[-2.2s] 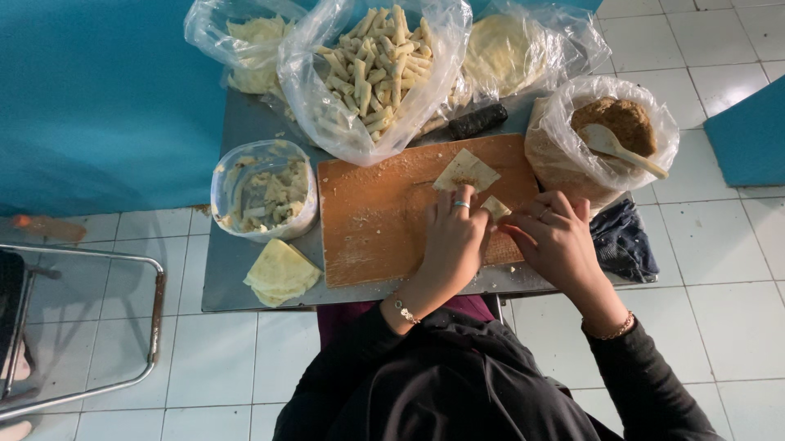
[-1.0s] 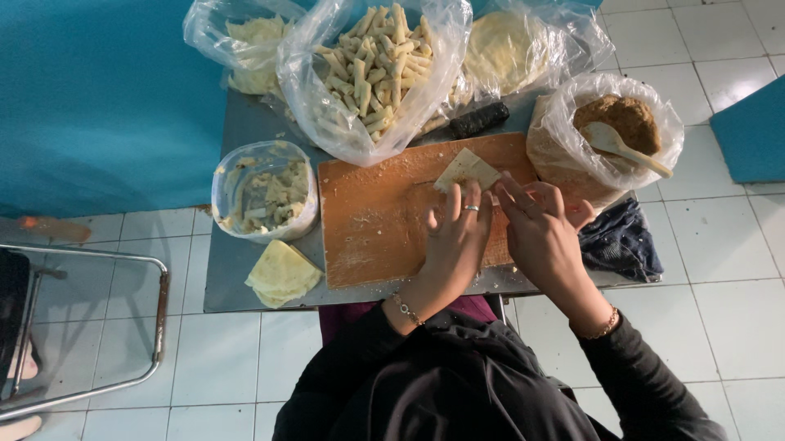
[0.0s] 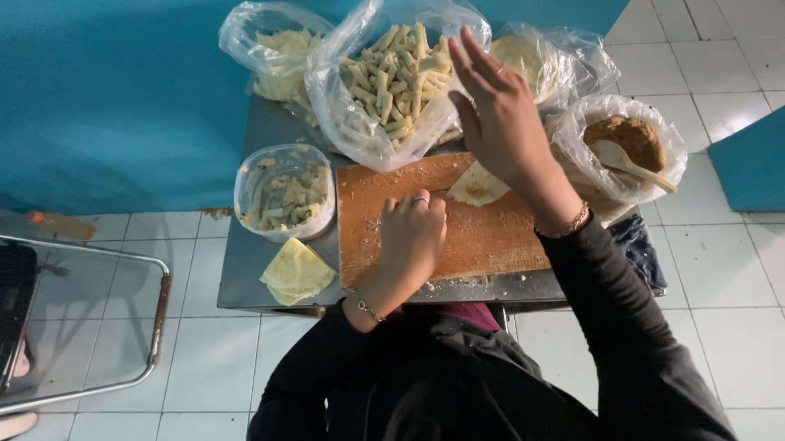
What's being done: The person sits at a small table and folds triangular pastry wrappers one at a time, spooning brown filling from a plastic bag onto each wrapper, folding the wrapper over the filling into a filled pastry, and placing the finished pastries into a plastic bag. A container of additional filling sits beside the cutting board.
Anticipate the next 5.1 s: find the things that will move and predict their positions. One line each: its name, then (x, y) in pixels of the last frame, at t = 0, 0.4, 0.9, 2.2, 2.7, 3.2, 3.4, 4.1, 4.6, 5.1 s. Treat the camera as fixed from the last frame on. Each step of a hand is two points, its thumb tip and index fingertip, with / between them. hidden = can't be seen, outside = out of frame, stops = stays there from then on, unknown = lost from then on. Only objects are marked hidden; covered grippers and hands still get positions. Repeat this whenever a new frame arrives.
triangular pastry wrapper with brown filling: (478, 185) (478, 185) (477, 182) (479, 242) (477, 243) (477, 244) (476, 244) (477, 239) stops
left hand: (440, 218)/(434, 215) (436, 182)/(437, 183) (447, 187)/(452, 186) (469, 251)/(469, 235) (472, 261)/(480, 238) (475, 272)/(474, 260) (472, 287)/(471, 267) (472, 261)/(466, 245) (478, 259)/(470, 252) (466, 256)/(466, 245)
right hand: (459, 88)/(456, 43) (504, 180)/(509, 166) (494, 185)/(505, 182) (489, 262)/(507, 230) (493, 268)/(512, 239) (490, 282)/(500, 242) (492, 275)/(498, 248) (486, 263)/(487, 250) (485, 268)/(485, 247) (482, 255)/(487, 247)

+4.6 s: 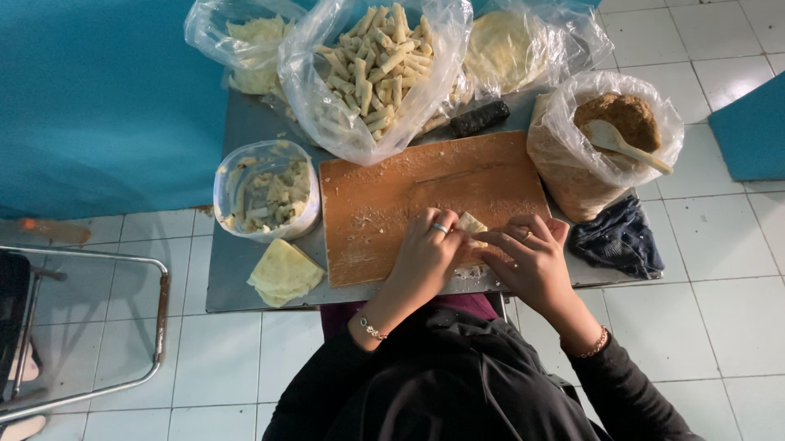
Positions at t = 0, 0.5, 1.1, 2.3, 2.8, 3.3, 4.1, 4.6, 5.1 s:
triangular pastry wrapper with brown filling: (470, 227) (466, 225) (465, 222) (460, 208) hidden hidden hidden hidden hidden
thin bunch of yellow triangular wrappers: (285, 268) (285, 268) (285, 268) (285, 268) (285, 268) (296, 265) (371, 251) (421, 240) (422, 239)
left hand: (472, 247)/(464, 240) (460, 244)/(459, 234) (449, 235)/(467, 216) (434, 226)/(446, 205) (290, 267)/(271, 266) (307, 260)/(286, 248) (387, 242)/(381, 227) (423, 262)/(419, 257) (433, 270)/(428, 260)
right hand: (479, 256)/(479, 235) (476, 243)/(481, 234) (482, 236)/(474, 224) (474, 223)/(466, 200) (422, 141)/(424, 115) (449, 195)/(447, 151) (399, 273)/(393, 252) (427, 268)/(437, 234) (441, 256)/(442, 244)

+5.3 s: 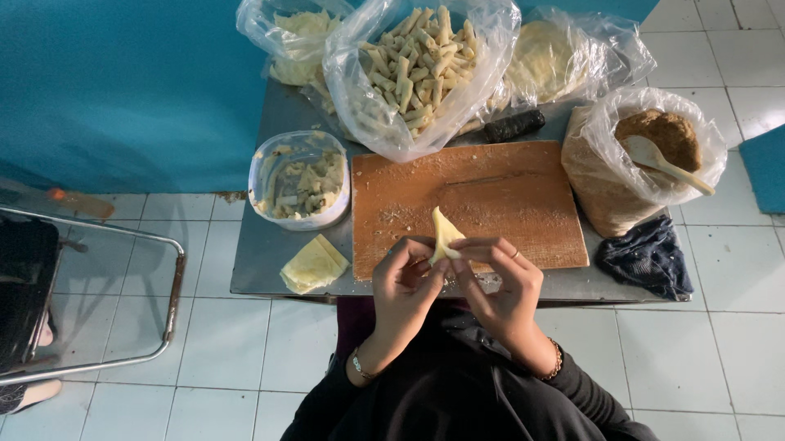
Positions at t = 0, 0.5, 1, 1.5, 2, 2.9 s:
thin bunch of yellow triangular wrappers: (445, 238) (448, 242) (463, 248) (464, 256) (461, 248) (462, 243)
single pale triangular pastry wrapper: hidden hidden (476, 247) (524, 229) (537, 223) (543, 223)
left hand: (448, 265)/(440, 263) (453, 264)/(450, 256) (460, 278)/(450, 279) (434, 276)/(422, 280) (453, 266)/(453, 265) (459, 273)/(453, 264)
right hand: (463, 262)/(462, 254) (451, 268)/(457, 243) (484, 232)/(479, 235) (561, 204)/(546, 203) (516, 245)/(533, 225) (474, 256)/(475, 252)

